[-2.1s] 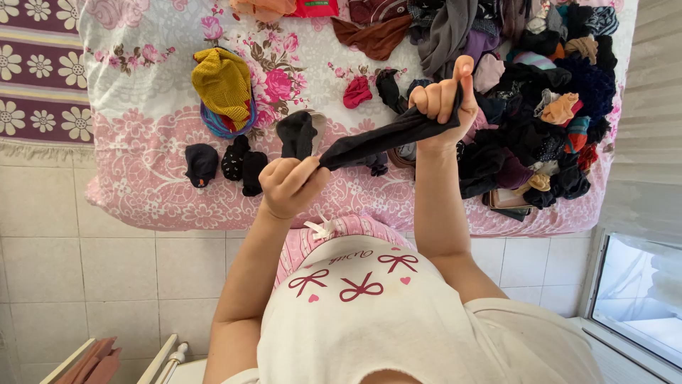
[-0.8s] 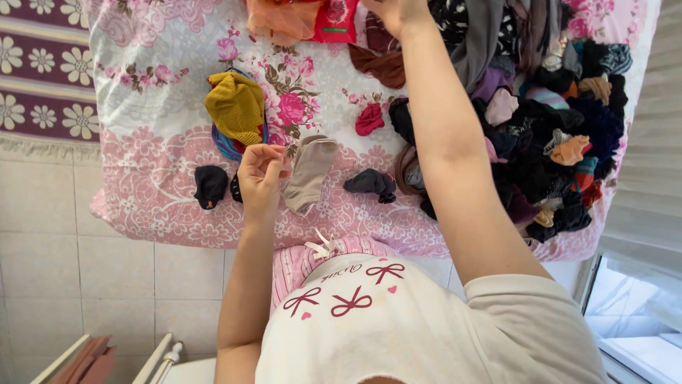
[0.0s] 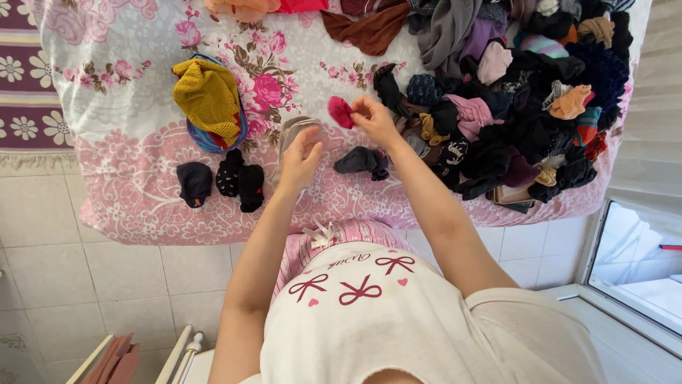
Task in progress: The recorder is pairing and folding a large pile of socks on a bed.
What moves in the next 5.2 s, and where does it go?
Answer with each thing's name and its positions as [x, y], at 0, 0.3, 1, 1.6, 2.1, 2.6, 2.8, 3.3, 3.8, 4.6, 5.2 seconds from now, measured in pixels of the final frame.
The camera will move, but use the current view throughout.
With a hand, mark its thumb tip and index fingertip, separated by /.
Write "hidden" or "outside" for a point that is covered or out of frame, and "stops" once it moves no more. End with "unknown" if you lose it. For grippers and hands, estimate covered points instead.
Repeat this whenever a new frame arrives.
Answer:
bright pink sock pair: [341, 111] [338, 149] [330, 154] [297, 186] [298, 177] [304, 165] [298, 157] [331, 197] [293, 214] [317, 172] [339, 166]
left hand: [319, 143]/[316, 129] [333, 158]/[326, 138] [313, 184]/[294, 185] [278, 189]/[267, 189] [237, 183]/[230, 182] [247, 166]/[236, 168] [240, 168]/[229, 162] [270, 231]/[271, 244] [262, 232]/[258, 241] [263, 204]/[258, 206] [275, 171]/[267, 147]
right hand: [352, 115]/[352, 109] [354, 145]/[349, 135] [356, 143]/[352, 126] [290, 201]/[300, 176] [347, 165]/[333, 165] [375, 147]/[366, 146] [368, 149]/[357, 146] [400, 156]/[373, 148] [344, 194]/[324, 185] [350, 138]/[347, 143] [362, 188]/[354, 156]

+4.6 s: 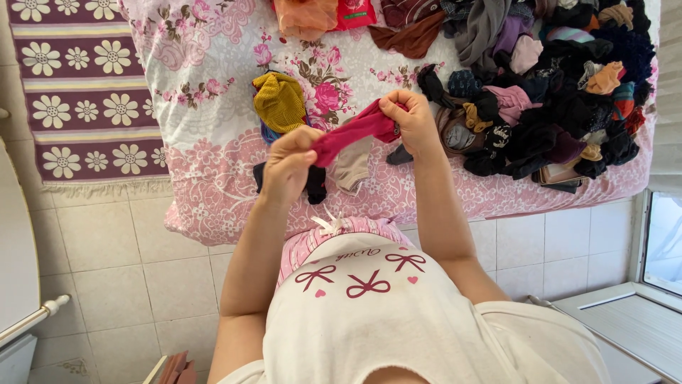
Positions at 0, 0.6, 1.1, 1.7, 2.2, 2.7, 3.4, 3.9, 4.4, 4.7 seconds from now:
bright pink sock pair: [355, 130] [375, 114] [350, 110] [366, 121] [331, 110] [344, 135] [290, 117] [303, 130] [287, 151] [306, 126]
left hand: [310, 155]/[306, 157] [318, 128]/[310, 106] [304, 117]/[303, 112] [363, 147]/[357, 130] [322, 125]/[318, 116] [324, 123]/[330, 113] [254, 126]/[245, 91] [251, 141]/[293, 120] [266, 133]/[253, 98] [277, 150]/[267, 128]
right hand: [382, 101]/[380, 107] [399, 132]/[389, 102] [407, 88]/[413, 78] [398, 81]/[390, 83] [381, 112]/[373, 107] [374, 114]/[366, 110] [363, 105]/[362, 98] [319, 122]/[314, 113] [309, 159]/[291, 124] [309, 129]/[306, 120]

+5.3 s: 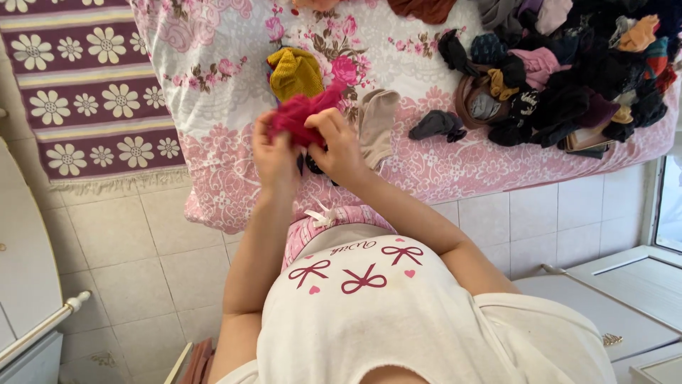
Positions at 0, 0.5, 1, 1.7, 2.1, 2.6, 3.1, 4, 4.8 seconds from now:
bright pink sock pair: [304, 114] [328, 146] [295, 149] [244, 167] stops
dark argyle sock: [454, 127] [454, 127] [454, 127] [446, 126] [451, 125] [451, 109] [452, 115] [453, 89] [461, 82]
beige sock pair: [376, 126] [376, 126] [376, 126] [367, 116] [342, 127] stops
left hand: [295, 122]/[290, 111] [294, 130]/[306, 131] [302, 132]/[292, 141] [386, 138]/[380, 126] [440, 140]/[438, 113] [434, 126]/[433, 113] [426, 103]/[433, 91] [421, 122]/[416, 70] [396, 137]/[390, 68]
right hand: [315, 132]/[315, 116] [318, 113]/[320, 121] [332, 135]/[333, 122] [448, 136]/[454, 130] [462, 145]/[472, 133] [459, 127]/[470, 112] [475, 80]/[469, 78] [490, 95]/[479, 80] [513, 61]/[512, 43]

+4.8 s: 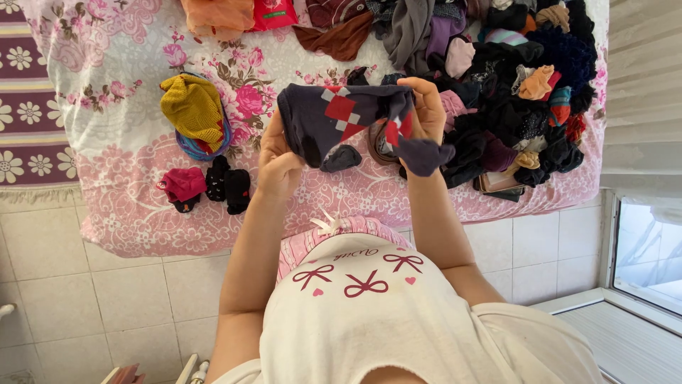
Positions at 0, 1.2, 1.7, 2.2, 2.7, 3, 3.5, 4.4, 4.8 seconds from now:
small dark grey sock: [341, 159] [341, 159] [329, 143] [346, 112] hidden hidden hidden hidden hidden
sheer black dotted sock: [358, 77] [358, 77] [358, 77] [358, 77] [358, 77] [358, 77] [348, 108] [329, 116] [346, 117]
right hand: [403, 98]/[403, 81] [358, 131]/[359, 115] [339, 149]/[343, 136] [373, 135]/[383, 108] [379, 120]/[381, 112] [357, 93]/[353, 77] [356, 111]/[366, 90] [359, 102]/[358, 92] [375, 92]/[372, 94]

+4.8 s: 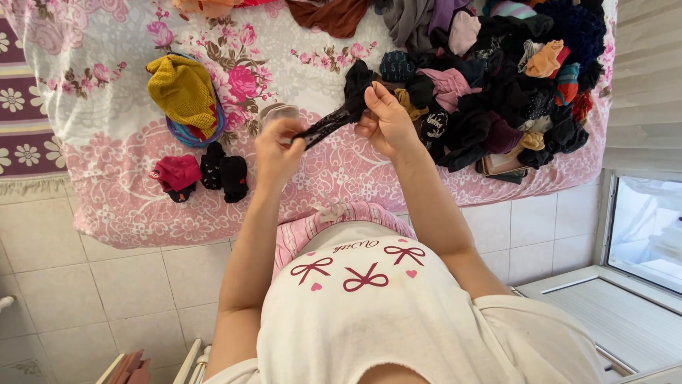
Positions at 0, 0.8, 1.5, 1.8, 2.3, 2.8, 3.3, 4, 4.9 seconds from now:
sheer black dotted sock: [343, 112] [275, 89] [265, 64] stops
beige sock pair: [277, 114] [277, 114] [277, 114] [285, 139] [282, 147] [275, 153] [300, 174] [220, 199] [227, 195]
left hand: [301, 139]/[304, 130] [271, 88]/[256, 62] [287, 181]/[268, 164] [287, 192]/[269, 178] [285, 168]/[284, 167] [272, 159]/[275, 151] [265, 170]/[281, 158] [208, 200]/[201, 205] [292, 192]/[294, 202]
right hand: [372, 89]/[369, 92] [362, 107]/[364, 108] [329, 133]/[331, 128] [294, 181]/[285, 169] [295, 165]/[290, 162] [295, 162]/[293, 159] [300, 145]/[292, 144] [242, 185]/[240, 176] [287, 186]/[284, 181]

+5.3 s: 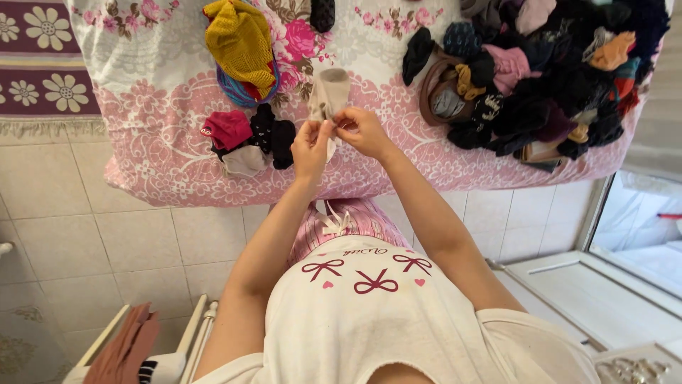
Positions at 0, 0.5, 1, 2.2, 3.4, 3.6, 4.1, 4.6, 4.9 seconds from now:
beige sock pair: [329, 98] [347, 89] [325, 119] [192, 152] [226, 137] [226, 137] [226, 137] [205, 132] [210, 112]
cream white sock pair: [330, 149] [330, 149] [330, 149] [298, 103] [348, 98] [336, 125] [202, 152] [183, 121] [212, 141]
left hand: [328, 125]/[325, 133] [352, 104]/[345, 94] [293, 106]/[311, 110] [166, 140]/[143, 139] [330, 101]/[338, 95] [307, 117]/[335, 121] [200, 150]/[198, 142] [190, 139]/[171, 136] [187, 132]/[184, 115]
right hand: [337, 128]/[335, 121] [360, 99]/[358, 102] [343, 91]/[334, 97] [309, 126]/[305, 118] [371, 113]/[375, 113] [354, 92]/[354, 96] [207, 139]/[204, 139] [210, 129]/[186, 121] [229, 157]/[207, 147]

